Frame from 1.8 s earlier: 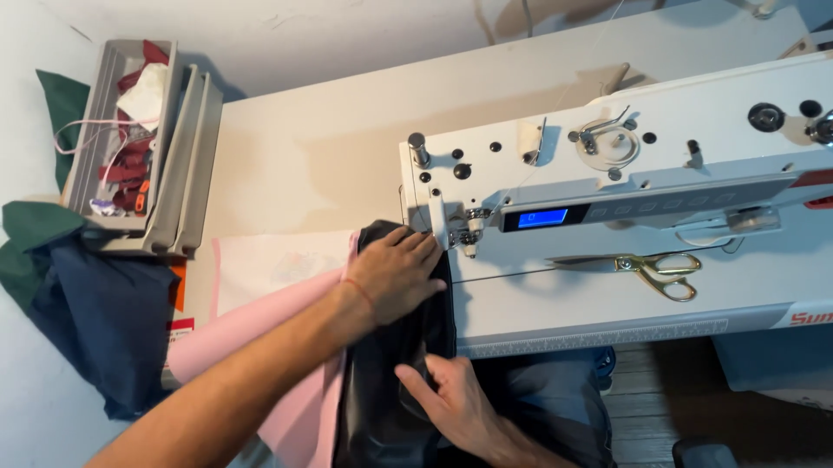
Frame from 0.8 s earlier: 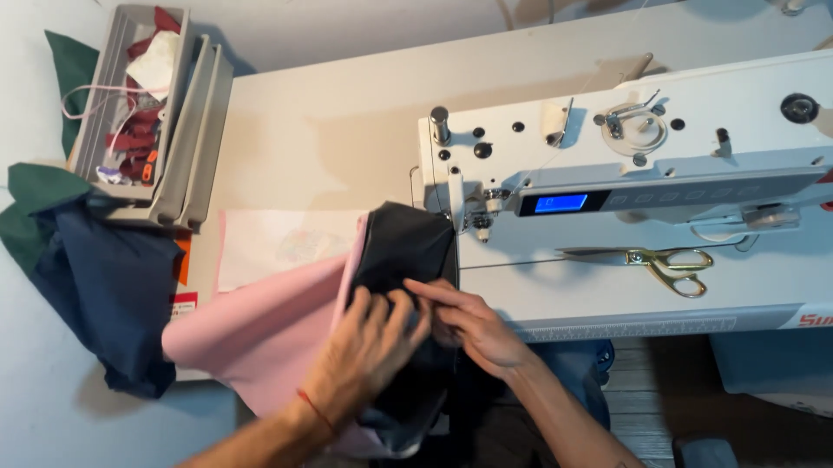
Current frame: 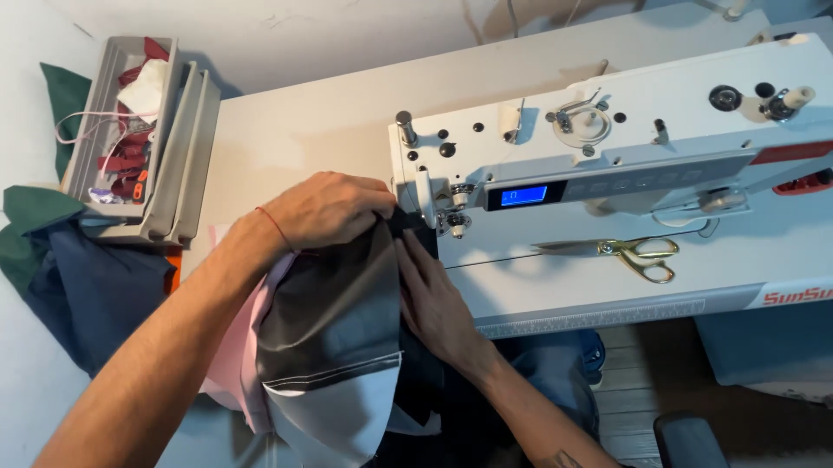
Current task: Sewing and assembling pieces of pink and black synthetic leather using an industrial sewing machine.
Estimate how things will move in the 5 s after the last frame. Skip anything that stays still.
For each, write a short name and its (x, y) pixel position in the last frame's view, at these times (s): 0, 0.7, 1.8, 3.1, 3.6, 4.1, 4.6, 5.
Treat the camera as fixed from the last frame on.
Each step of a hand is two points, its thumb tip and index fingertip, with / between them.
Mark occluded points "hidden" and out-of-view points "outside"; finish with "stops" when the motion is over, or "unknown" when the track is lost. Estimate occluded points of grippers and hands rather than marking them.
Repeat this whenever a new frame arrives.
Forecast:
pink and black synthetic leather piece: (306, 331) (310, 326) (345, 348) (353, 334) (355, 350) stops
left hand: (370, 216)/(384, 217) (373, 225)/(381, 220) (418, 307)/(411, 280) (423, 289)/(430, 262) (429, 319)/(421, 283) (447, 323)/(422, 242) (423, 268)/(425, 241) (428, 281)/(420, 234)
right hand: (401, 295)/(406, 239) (387, 268)/(383, 236) (445, 317)/(435, 294) (414, 287)/(409, 271) (455, 371)/(452, 355) (452, 368)/(441, 359) (451, 348)/(459, 362) (452, 349)/(463, 368)

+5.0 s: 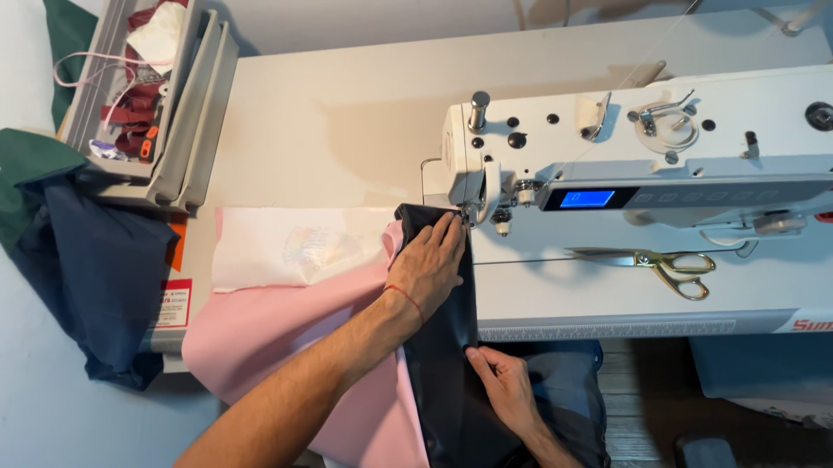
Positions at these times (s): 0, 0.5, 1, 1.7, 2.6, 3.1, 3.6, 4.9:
pink and black synthetic leather piece: (368, 344) (365, 339) (358, 340) (362, 337) (361, 336) (360, 336) (361, 333) (366, 326)
left hand: (458, 277)/(457, 227) (460, 277)/(455, 221) (460, 292)/(458, 224) (465, 300)/(458, 217) (462, 299)/(457, 216) (462, 297)/(457, 214) (463, 293)/(456, 213) (461, 291)/(456, 205)
right hand: (471, 350)/(478, 372) (470, 347)/(480, 370) (465, 349)/(473, 370) (471, 345)/(478, 361) (465, 346)/(461, 357) (465, 345)/(462, 354) (463, 350)/(461, 357) (470, 347)/(464, 351)

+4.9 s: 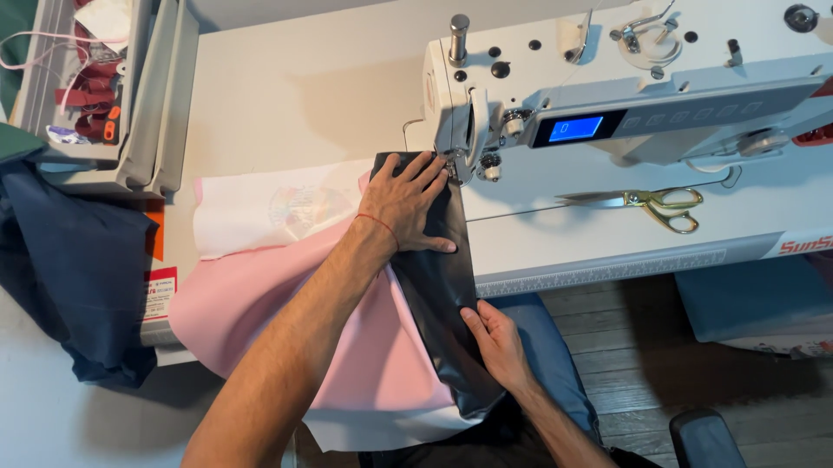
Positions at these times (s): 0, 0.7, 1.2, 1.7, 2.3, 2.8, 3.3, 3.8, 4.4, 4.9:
pink and black synthetic leather piece: (358, 302) (362, 278) (363, 308) (380, 313) (390, 292) (393, 285) (388, 292) (390, 300) (373, 275) (369, 281)
left hand: (452, 255)/(439, 169) (473, 443)/(481, 406) outside/(465, 439) outside/(520, 437) (486, 406)/(468, 411) (485, 425)/(486, 417) (473, 416)/(485, 399) (487, 458)/(502, 434) (523, 453)/(521, 431) (441, 298)/(439, 233)
right hand: (466, 313)/(460, 319) (493, 373)/(479, 364) (494, 386)/(477, 383) (493, 385)/(477, 382) (482, 407)/(470, 388) (481, 408)/(474, 389) (477, 411)/(470, 394) (494, 404)/(480, 397) (473, 385)/(467, 386) (464, 376)/(477, 390)

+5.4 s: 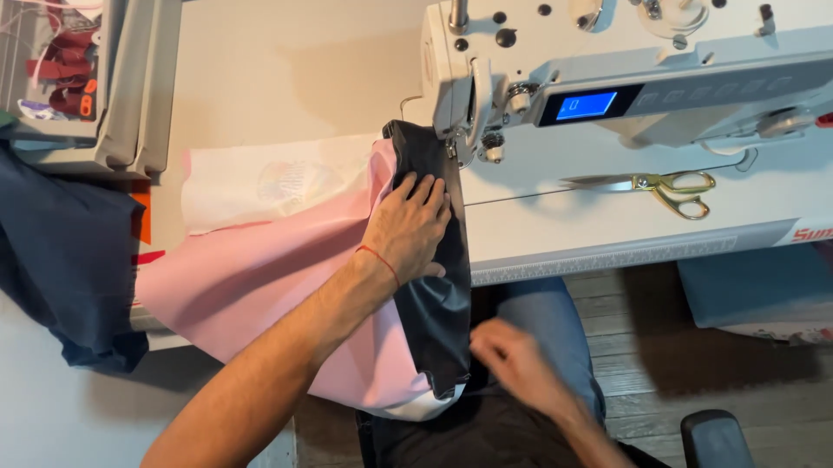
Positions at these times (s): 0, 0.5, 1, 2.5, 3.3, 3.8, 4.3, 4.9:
pink and black synthetic leather piece: (341, 273) (346, 269) (347, 276) (347, 275) (342, 274) (340, 265) (341, 258) (340, 249)
left hand: (438, 276)/(443, 198) (448, 240)/(436, 201) (437, 143)/(425, 134) (434, 136)/(427, 130) (435, 130)/(427, 124) (434, 121)/(425, 118) (432, 115)/(423, 112) (427, 109)/(422, 102)
right hand: (477, 347)/(482, 349) (474, 289)/(459, 271) (478, 295)/(460, 274) (478, 296)/(460, 275) (478, 295)/(455, 272) (475, 286)/(455, 267) (481, 276)/(457, 258) (481, 270)/(457, 248)

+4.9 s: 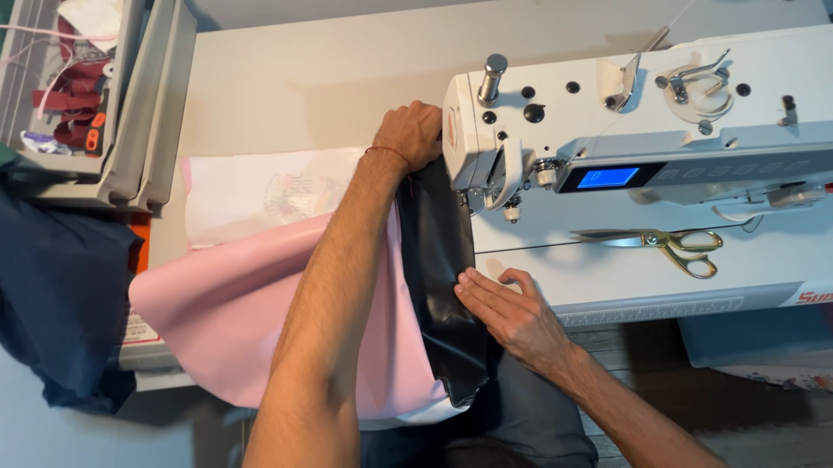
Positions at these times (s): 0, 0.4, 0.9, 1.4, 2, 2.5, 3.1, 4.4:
pink and black synthetic leather piece: (341, 279) (336, 266) (334, 256) (333, 250) (332, 245) (329, 237) (325, 234) (316, 244)
left hand: (435, 139)/(429, 131) (439, 128)/(431, 121) (443, 123)/(436, 117) (446, 114)/(436, 112) (445, 107)/(439, 105) (455, 108)/(439, 100) (457, 104)/(440, 93) (433, 214)/(419, 202)
right hand: (483, 310)/(460, 289) (482, 302)/(457, 278) (482, 289)/(453, 265) (482, 280)/(455, 258) (478, 269)/(455, 248) (483, 266)/(455, 241) (487, 265)/(456, 235) (474, 315)/(458, 285)

